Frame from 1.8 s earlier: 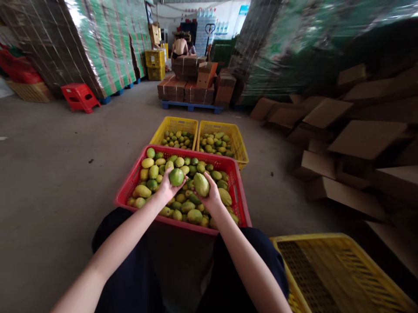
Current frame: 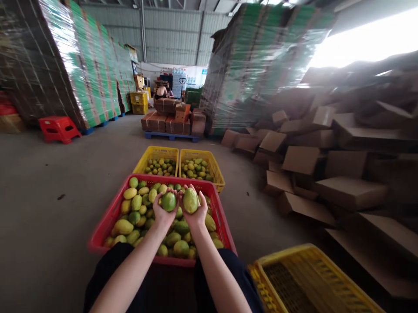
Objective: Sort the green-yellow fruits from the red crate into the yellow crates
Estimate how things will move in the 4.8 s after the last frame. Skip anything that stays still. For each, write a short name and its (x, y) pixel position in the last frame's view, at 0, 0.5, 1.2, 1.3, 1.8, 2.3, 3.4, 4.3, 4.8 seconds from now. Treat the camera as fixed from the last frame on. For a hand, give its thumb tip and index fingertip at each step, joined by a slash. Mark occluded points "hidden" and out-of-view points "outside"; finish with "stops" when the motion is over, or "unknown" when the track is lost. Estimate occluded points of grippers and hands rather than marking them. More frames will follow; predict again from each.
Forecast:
small round green fruit: (168, 202) (167, 201) (167, 182) (167, 178) hidden hidden hidden hidden hidden
oval yellow-green fruit: (191, 200) (186, 202) (207, 204) (207, 206) (179, 244) (199, 168) hidden hidden hidden
right hand: (197, 191)/(192, 185) (191, 192)/(188, 185) (212, 199)/(209, 192) (211, 201)/(208, 193) (175, 232)/(171, 234) (212, 169)/(202, 173) (199, 250)/(192, 244) (184, 202)/(182, 205) (191, 206)/(194, 206)

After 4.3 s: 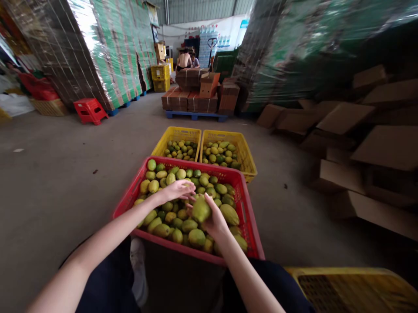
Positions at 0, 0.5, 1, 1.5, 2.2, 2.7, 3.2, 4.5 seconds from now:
large bumpy green fruit: (201, 210) (211, 211) (205, 205) (209, 215) (204, 203) (207, 199) (203, 196) (204, 203)
smooth yellow fruit: (153, 186) (154, 186) (166, 184) (189, 195) (182, 195) (184, 196) (179, 196) (179, 198)
left hand: (192, 188)/(191, 187) (157, 193)/(154, 185) (165, 177)/(167, 183) (185, 185)/(194, 191) (185, 197)/(183, 187) (185, 193)/(186, 191) (188, 209)/(180, 186) (188, 202)/(183, 187)
right hand: (202, 195)/(199, 197) (211, 200)/(214, 200) (206, 195)/(201, 196) (211, 206)/(206, 204) (206, 194)/(204, 195) (211, 196)/(211, 194) (206, 195)/(203, 194) (194, 208)/(204, 192)

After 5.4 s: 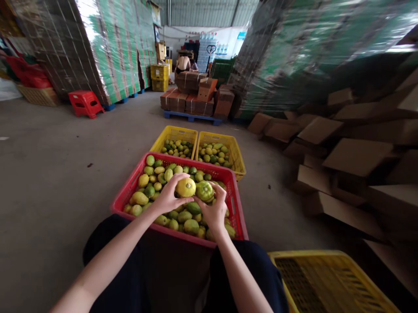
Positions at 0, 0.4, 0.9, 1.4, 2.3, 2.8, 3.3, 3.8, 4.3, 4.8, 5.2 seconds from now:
large bumpy green fruit: (205, 191) (205, 191) (198, 194) (201, 193) (201, 196) (201, 196) (210, 191) (197, 199) (196, 200) (202, 196) (202, 196)
smooth yellow fruit: (185, 188) (186, 185) (182, 185) (180, 183) (177, 186) (172, 182) (172, 187) (176, 193) (176, 191) (175, 186) (180, 186)
left hand: (193, 199)/(189, 178) (190, 198)/(186, 178) (189, 188)/(182, 180) (176, 174)/(179, 174) (173, 173)/(179, 175) (169, 174)/(179, 174) (170, 170)/(176, 178) (175, 177)/(182, 186) (174, 175)/(179, 182) (171, 174)/(174, 177) (174, 176)/(181, 174)
right hand: (196, 194)/(211, 185) (197, 195)/(209, 184) (198, 190)/(197, 186) (207, 185)/(203, 186) (205, 185)/(199, 188) (203, 188)/(201, 187) (198, 193)/(208, 183) (187, 200)/(198, 189) (185, 204)/(198, 190) (205, 186)/(202, 187) (207, 186)/(204, 189)

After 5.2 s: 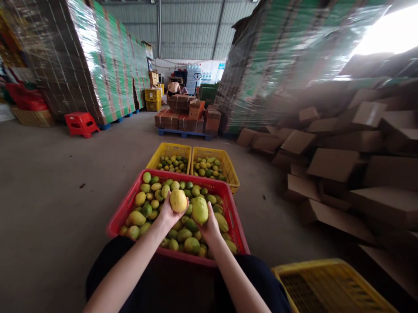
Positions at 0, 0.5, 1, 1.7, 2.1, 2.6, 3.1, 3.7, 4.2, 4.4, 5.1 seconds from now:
large bumpy green fruit: (200, 210) (204, 210) (207, 196) (199, 199) (199, 199) (199, 199) (197, 199) (196, 195) (197, 195) (205, 192) (197, 197)
smooth yellow fruit: (178, 201) (175, 198) (173, 192) (180, 196) (181, 196) (181, 196) (180, 196) (177, 189) (176, 191) (174, 184) (179, 194)
left hand: (171, 191)/(178, 189) (169, 187)/(177, 186) (169, 182)/(175, 175) (173, 187)/(178, 181) (174, 188)/(179, 183) (174, 188)/(179, 183) (174, 188)/(178, 184) (169, 186)/(176, 182) (171, 186)/(177, 183) (176, 187)/(168, 177) (183, 198)/(177, 185)
right hand: (204, 200)/(201, 203) (208, 198)/(204, 200) (214, 188)/(207, 182) (206, 191)/(200, 185) (206, 193)/(201, 185) (205, 192)/(200, 184) (205, 192)/(200, 184) (204, 190)/(197, 185) (202, 190)/(200, 190) (199, 197)/(211, 186) (194, 200)/(200, 188)

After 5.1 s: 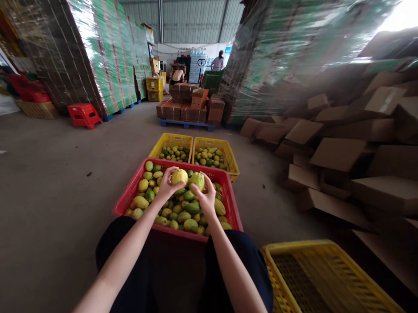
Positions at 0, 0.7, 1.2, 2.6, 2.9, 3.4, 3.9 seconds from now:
large bumpy green fruit: (197, 182) (198, 187) (197, 186) (170, 148) hidden hidden hidden
smooth yellow fruit: (179, 178) (178, 184) (177, 183) (159, 185) (164, 189) hidden hidden
left hand: (183, 182)/(177, 171) (170, 175)/(177, 167) (173, 175)/(178, 167) (153, 178)/(156, 174) (161, 183)/(161, 180) unknown
right hand: (193, 184)/(200, 173) (208, 180)/(202, 173) (206, 180)/(202, 173) (183, 160)/(181, 160) unknown

